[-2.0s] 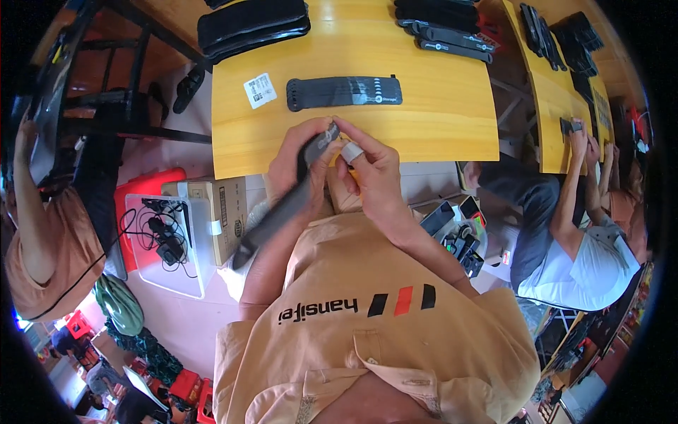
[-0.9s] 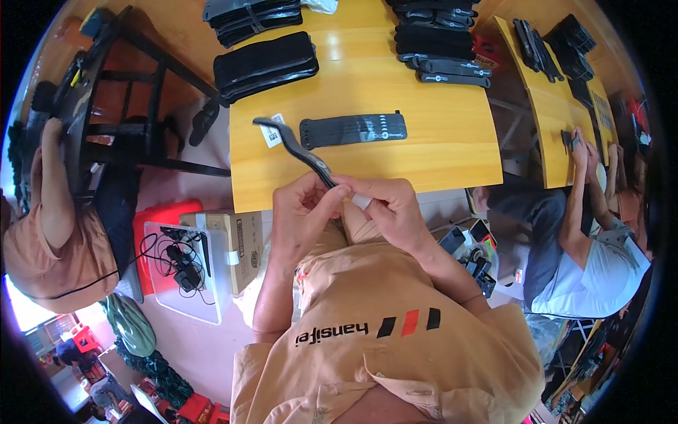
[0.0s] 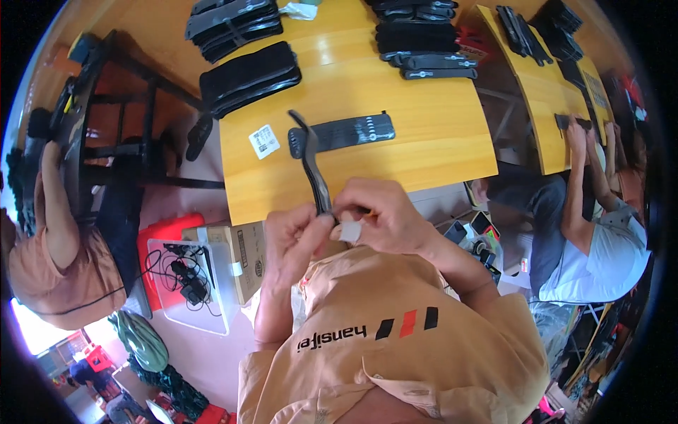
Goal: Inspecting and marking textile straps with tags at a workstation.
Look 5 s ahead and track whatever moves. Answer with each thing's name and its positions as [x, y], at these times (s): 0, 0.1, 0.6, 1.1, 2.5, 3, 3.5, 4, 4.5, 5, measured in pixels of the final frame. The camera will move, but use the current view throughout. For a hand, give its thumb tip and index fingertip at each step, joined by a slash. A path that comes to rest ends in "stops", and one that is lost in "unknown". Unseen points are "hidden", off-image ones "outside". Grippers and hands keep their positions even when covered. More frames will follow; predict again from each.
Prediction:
black hook-and-loop strap with white logo: [309, 164] [325, 175] [344, 195] [177, 214] [242, 167] stops
black hook-and-loop strap with white logo: hidden hidden hidden [534, 88] [305, 216] [334, 202] [340, 176] [341, 151] stops
yellow-handled awl: hidden hidden hidden [531, 152] [401, 208] [408, 188] [415, 160] [411, 142] [412, 136] [384, 143]
left hand: [324, 214]/[321, 238] [329, 234]/[321, 256] [338, 224]/[340, 249] [166, 256]/[175, 276] [316, 192]/[336, 198] [311, 198]/[325, 201] [295, 185]/[298, 177] [294, 158]/[293, 155] [291, 155]/[288, 154] [291, 156]/[287, 154]
right hand: [341, 224]/[336, 207] [342, 241]/[345, 227] [351, 227]/[349, 238] [556, 125]/[552, 139] [378, 215]/[365, 193] [388, 193]/[386, 191] [397, 163]/[393, 163] [393, 145]/[392, 143] [398, 139]/[399, 136] [379, 148]/[378, 134]

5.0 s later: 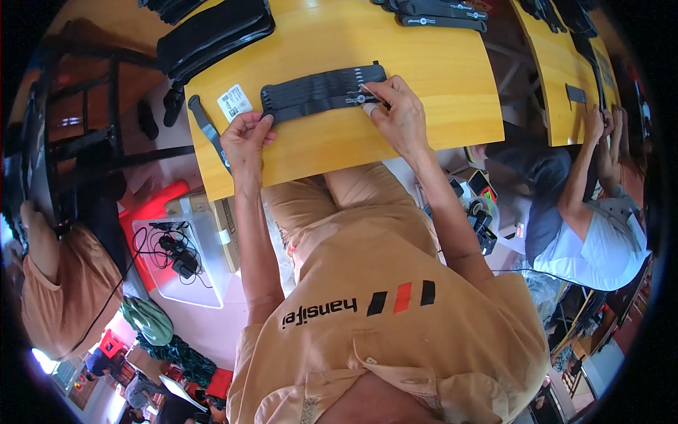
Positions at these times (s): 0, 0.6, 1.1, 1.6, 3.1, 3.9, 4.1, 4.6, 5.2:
black hook-and-loop strap with white logo: [321, 105] [317, 114] [334, 110] [376, 108] [359, 171] [339, 151] [333, 143] [325, 107] [327, 101]
yellow-handled awl: [376, 99] [348, 110] [389, 117] [425, 125] [403, 155] [429, 148] [426, 136] [412, 94] [411, 90]
left hand: [268, 117]/[263, 115] [315, 126]/[308, 124] [324, 126]/[321, 89] [335, 133]/[322, 90] [353, 162]/[358, 156] [297, 151]/[313, 145] [282, 151]/[287, 143] [270, 120]/[272, 117] [274, 113]/[272, 114]
right hand: [370, 105]/[369, 88] [341, 125]/[323, 100] [343, 130]/[346, 126] [402, 122]/[405, 117] [385, 172]/[366, 141] [415, 157]/[398, 146] [400, 136]/[395, 132] [387, 97]/[387, 93] [388, 93]/[388, 90]

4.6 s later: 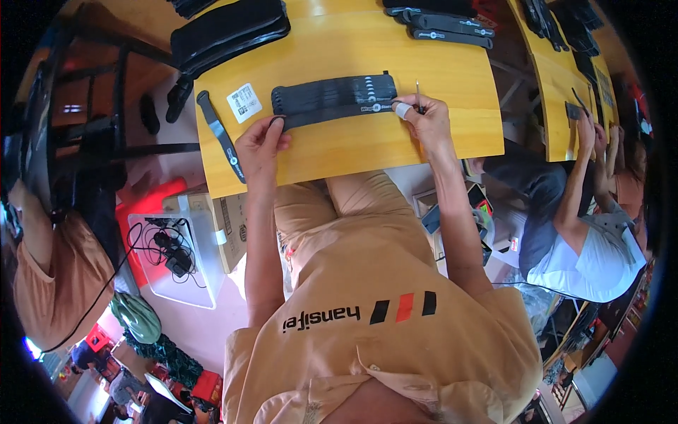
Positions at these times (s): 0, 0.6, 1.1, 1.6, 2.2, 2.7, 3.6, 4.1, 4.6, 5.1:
yellow-handled awl: [420, 106] [418, 102] [413, 100] [415, 100] [412, 99] [413, 99] [409, 96] [410, 94] [411, 93] [401, 65]
left hand: [279, 121]/[281, 119] [284, 115]/[281, 115] [281, 113]/[278, 116] [283, 113]/[278, 115] [282, 113]/[278, 115] [282, 113]/[278, 115] [282, 112]/[277, 116] [282, 110]/[268, 113] [263, 111]/[260, 111] [369, 136]/[346, 89]
right hand: [395, 107]/[395, 103] [396, 103]/[396, 100] [394, 103]/[395, 99] [395, 102]/[396, 99] [393, 103]/[395, 101] [395, 103]/[396, 99] [394, 101]/[395, 98] [394, 101]/[399, 99] [398, 100]/[398, 100] [398, 76]/[403, 72]

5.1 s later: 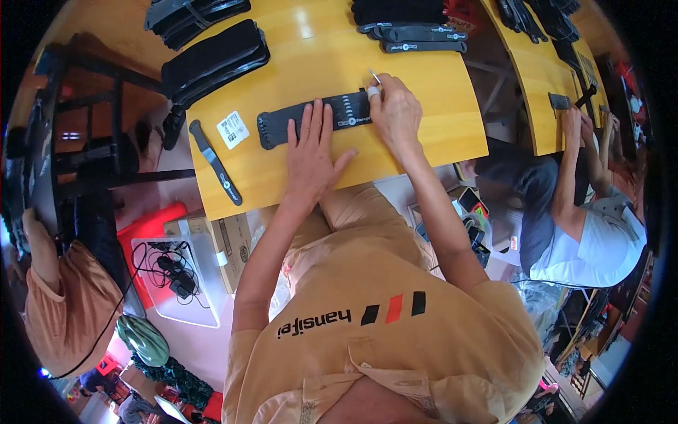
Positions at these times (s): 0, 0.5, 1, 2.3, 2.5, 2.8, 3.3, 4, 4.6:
black hook-and-loop strap with white logo: [213, 161] [213, 161] [214, 157] [218, 167] [216, 167] [217, 167] [266, 234] [249, 228] [279, 236]
yellow-handled awl: [376, 79] [341, 76] [349, 68] [306, 173] [305, 174] [312, 171] [312, 169] [306, 173] hidden
left hand: [351, 151]/[326, 108] [329, 148]/[305, 108] [227, 172]/[201, 168] [260, 162]/[262, 152] [265, 162]/[262, 151] [276, 163]/[266, 150] [296, 174]/[280, 161] [282, 164]/[284, 153] [283, 165]/[295, 156]
right hand: [374, 90]/[378, 86] [346, 80]/[349, 78] [352, 74]/[356, 68] [318, 178]/[295, 155] [319, 179]/[294, 154] [322, 175]/[298, 151] [316, 174]/[297, 151] [323, 182]/[299, 153] [328, 168]/[307, 144]

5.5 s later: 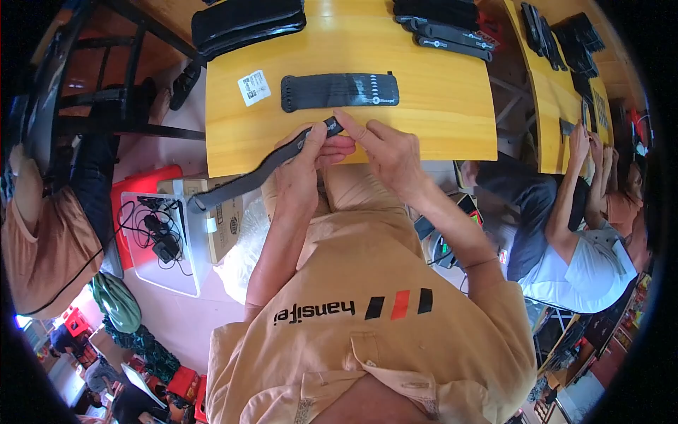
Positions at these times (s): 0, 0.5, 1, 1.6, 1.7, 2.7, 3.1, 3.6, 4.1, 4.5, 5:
black hook-and-loop strap with white logo: [265, 170] [300, 180] [253, 147] [259, 144] [262, 143] [272, 111] [273, 105] [270, 109] [291, 117] [344, 133] [340, 138]
yellow-handled awl: hidden hidden hidden hidden hidden hidden [388, 218] [377, 190] [364, 159] [373, 156] [386, 153]
left hand: [320, 124]/[333, 128] [324, 130]/[330, 131] [314, 130]/[317, 145] [319, 147]/[319, 162] [320, 150]/[319, 165] [333, 161]/[326, 176] [331, 161]/[326, 180] [330, 158]/[325, 181] [320, 160]/[313, 186] [339, 196]/[323, 218] [349, 171]/[338, 198]
right hand: [367, 147]/[337, 115] [351, 147]/[343, 113] [372, 152]/[338, 126] [371, 159]/[336, 144] [372, 163]/[335, 149] [361, 178]/[334, 154] [359, 187]/[329, 165] [357, 175]/[334, 151] [358, 165]/[343, 161] [354, 214]/[355, 211] [376, 169]/[383, 190]

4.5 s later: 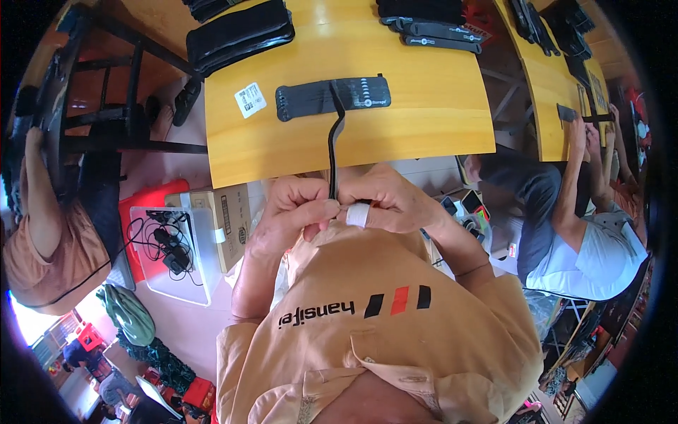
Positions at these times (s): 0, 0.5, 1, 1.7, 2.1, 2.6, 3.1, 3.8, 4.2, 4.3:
black hook-and-loop strap with white logo: [333, 138] [330, 142] [341, 133] [308, 193] [200, 136] [237, 121] stops
black hook-and-loop strap with white logo: hidden [353, 178] [359, 172] [484, 89] [518, 87] [498, 71] [331, 171] [333, 127] [334, 112] [334, 112]
yellow-handled awl: [363, 158] [375, 153] [447, 130] [505, 115] [542, 134] [535, 144] [404, 180] [413, 122] [408, 103] [407, 104]
left hand: [332, 198]/[319, 220] [339, 173]/[332, 201] [342, 171]/[341, 196] [220, 225]/[224, 242] [200, 182]/[213, 193] [230, 164]/[226, 163] [319, 148]/[342, 145] [279, 130]/[280, 122] [282, 118]/[280, 117] [283, 119]/[280, 118]
right hand: [348, 215]/[349, 211] [366, 170]/[375, 189] [353, 181]/[361, 183] [542, 78]/[541, 93] [562, 94]/[551, 101] [530, 106]/[526, 89] [378, 184]/[371, 165] [392, 123]/[393, 121] [389, 107]/[389, 105] [388, 107]/[389, 105]

